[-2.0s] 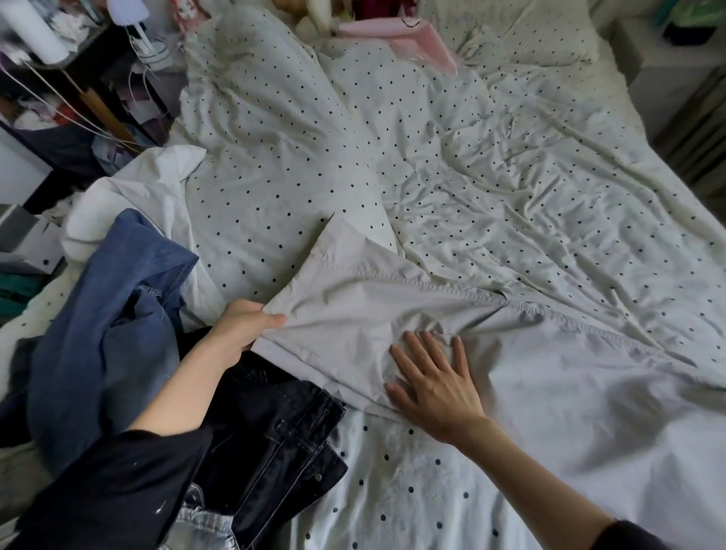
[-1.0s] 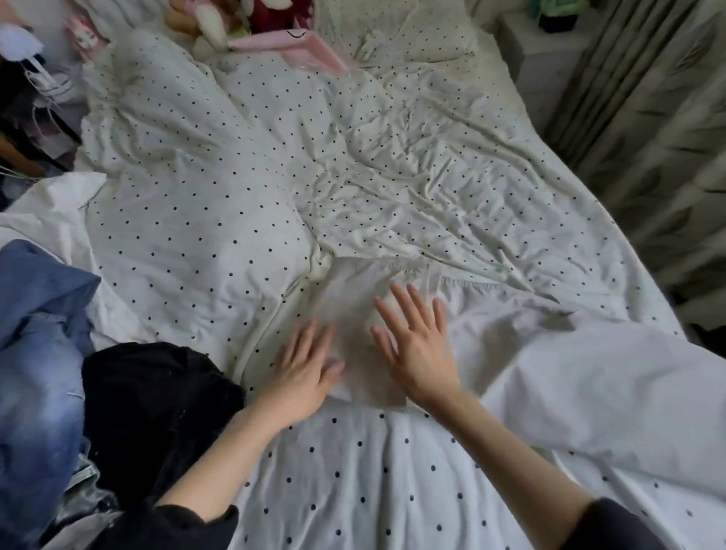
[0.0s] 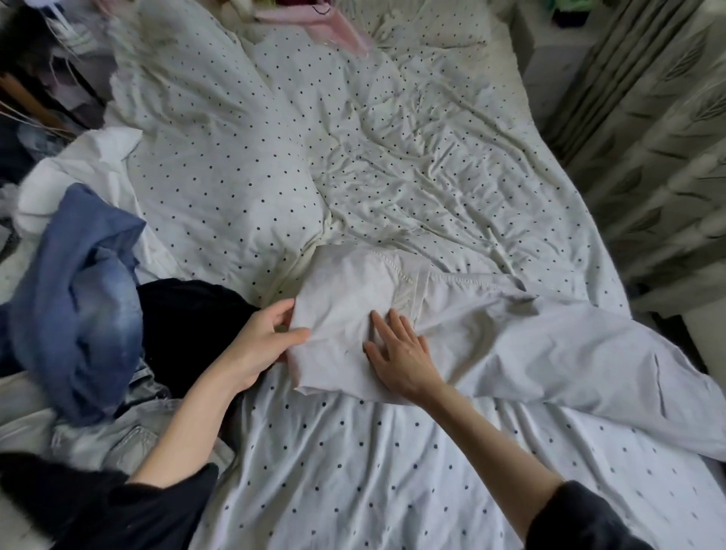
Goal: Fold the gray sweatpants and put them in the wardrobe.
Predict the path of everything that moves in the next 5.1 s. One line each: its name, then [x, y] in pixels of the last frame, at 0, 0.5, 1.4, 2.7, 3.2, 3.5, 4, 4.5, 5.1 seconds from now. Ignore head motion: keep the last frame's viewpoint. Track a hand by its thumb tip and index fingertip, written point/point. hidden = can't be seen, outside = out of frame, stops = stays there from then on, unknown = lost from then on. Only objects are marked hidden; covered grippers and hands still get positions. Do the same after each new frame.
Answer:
light gray sweatpants: [488, 340] [523, 389] [547, 376] [563, 368] [528, 358] [529, 358] [484, 325] [566, 372] [542, 371]
left hand: [310, 331]/[314, 303] [329, 368]/[339, 322] [437, 339]/[432, 309] [440, 320]/[436, 278] [446, 361]/[422, 342] [456, 367]/[430, 332] [447, 311]/[439, 266] [560, 388]/[567, 355] [491, 343]/[478, 328]
right hand: [365, 339]/[373, 307] [365, 379]/[360, 347] [450, 387]/[447, 361] [463, 331]/[444, 326] [527, 367]/[533, 333] [505, 382]/[519, 345] [463, 342]/[456, 316] [608, 358]/[612, 386] [600, 371]/[579, 377]

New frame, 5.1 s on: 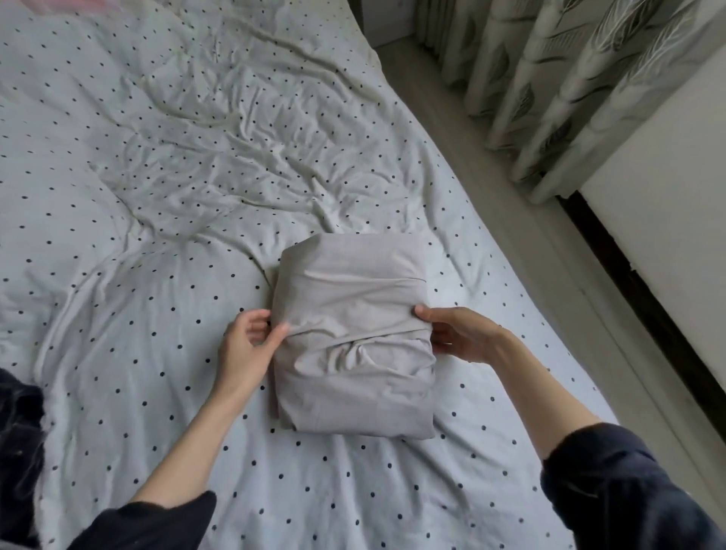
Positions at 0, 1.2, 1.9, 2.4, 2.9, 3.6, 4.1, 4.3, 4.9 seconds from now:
left hand: [285, 325]/[273, 312] outside unknown

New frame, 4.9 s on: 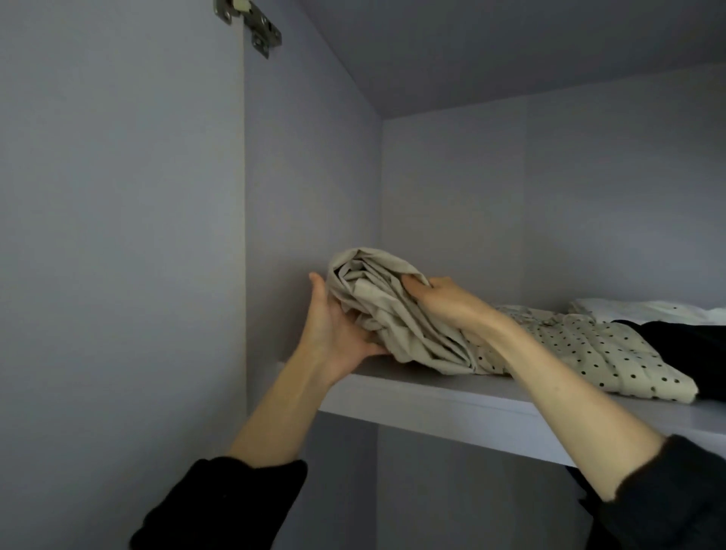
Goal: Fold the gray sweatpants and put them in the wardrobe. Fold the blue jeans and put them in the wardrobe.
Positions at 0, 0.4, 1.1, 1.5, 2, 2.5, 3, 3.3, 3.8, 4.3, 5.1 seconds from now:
light gray sweatpants: [395, 312] [385, 322] [411, 318] [414, 317] [434, 347] hidden hidden hidden hidden hidden hidden
left hand: [317, 272]/[383, 270] [307, 282]/[297, 267] [401, 323]/[406, 310] [388, 344]/[388, 318] outside/[172, 505] unknown
right hand: [398, 274]/[393, 299] [375, 339]/[366, 314] [440, 349]/[420, 310] [434, 357]/[426, 320] [225, 541]/[219, 489] unknown

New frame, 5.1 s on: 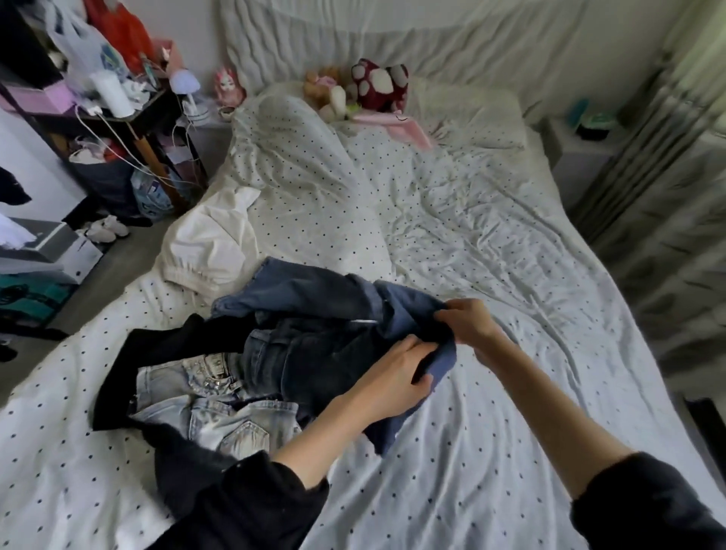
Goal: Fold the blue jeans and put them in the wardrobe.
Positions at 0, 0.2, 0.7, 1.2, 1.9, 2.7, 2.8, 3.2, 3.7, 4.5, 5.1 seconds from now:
blue jeans: [352, 335] [431, 350] [452, 371] [430, 360] [438, 342] [500, 375] [515, 377] [586, 381] [657, 437] [716, 430] [590, 402]
left hand: [429, 368]/[433, 341] [477, 409]/[479, 366] [381, 393]/[377, 351] [377, 387]/[377, 357] [384, 364]/[381, 333] [489, 309]/[481, 308] [531, 315]/[524, 313] [594, 342]/[583, 275] outside outside [639, 450]/[640, 425]
right hand: [440, 323]/[442, 328] [532, 325]/[531, 337] [475, 387]/[473, 365] [423, 378]/[428, 348] [389, 361]/[389, 322] [478, 333]/[496, 331] [522, 345]/[540, 337] outside outside outside outside

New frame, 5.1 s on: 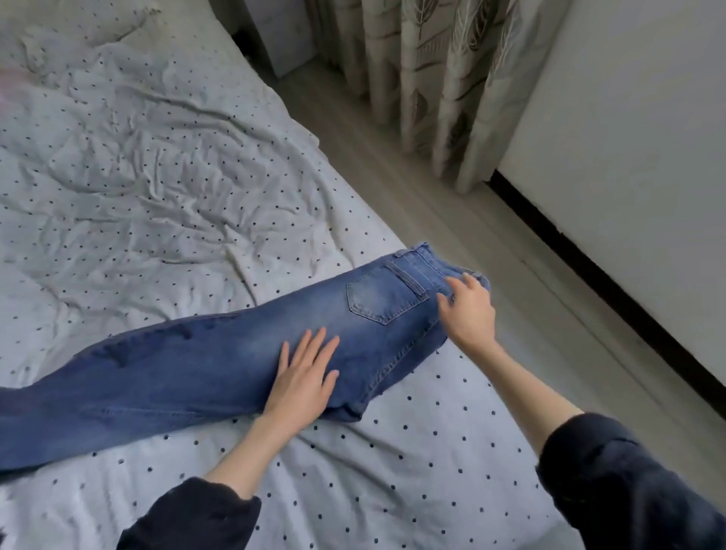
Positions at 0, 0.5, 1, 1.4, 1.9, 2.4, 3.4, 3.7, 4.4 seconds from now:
blue jeans: [250, 363] [224, 371] [265, 365] [309, 363] [288, 364] [280, 350] [160, 402] [150, 402] [174, 419]
left hand: [334, 365]/[334, 329] [211, 347]/[209, 320] [268, 310]/[266, 310] [313, 310]/[316, 303] [290, 317]/[287, 305] [132, 369]/[125, 363] outside/[3, 541] outside/[2, 417] outside
right hand: [444, 294]/[447, 277] [344, 311]/[342, 290] [350, 292]/[357, 281] [413, 310]/[439, 306] [370, 319]/[381, 286] [211, 385]/[216, 347] [68, 417]/[76, 383] [67, 411]/[85, 388] [87, 387]/[99, 361]

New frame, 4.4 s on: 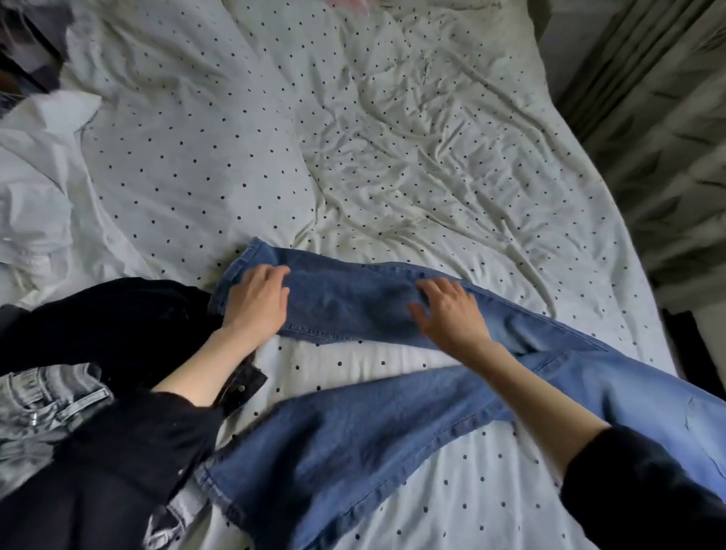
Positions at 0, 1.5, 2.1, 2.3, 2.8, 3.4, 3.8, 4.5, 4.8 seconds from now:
blue jeans: [488, 380] [476, 354] [464, 365] [459, 375] [497, 382] [503, 377] [437, 340] [429, 322] [408, 317]
left hand: [285, 283]/[283, 264] [222, 208]/[222, 215] [229, 285]/[228, 259] [271, 334]/[279, 319] [345, 457]/[334, 451] [208, 401]/[197, 393] [225, 231]/[238, 220] [246, 266]/[239, 264] [238, 277]/[234, 267]
right hand: [411, 299]/[416, 280] [394, 333]/[401, 320] [374, 376]/[372, 349] [373, 405]/[370, 368] [420, 454]/[399, 420] [406, 363]/[411, 363] [402, 275]/[406, 279] [324, 295]/[333, 275] [301, 315]/[314, 292]

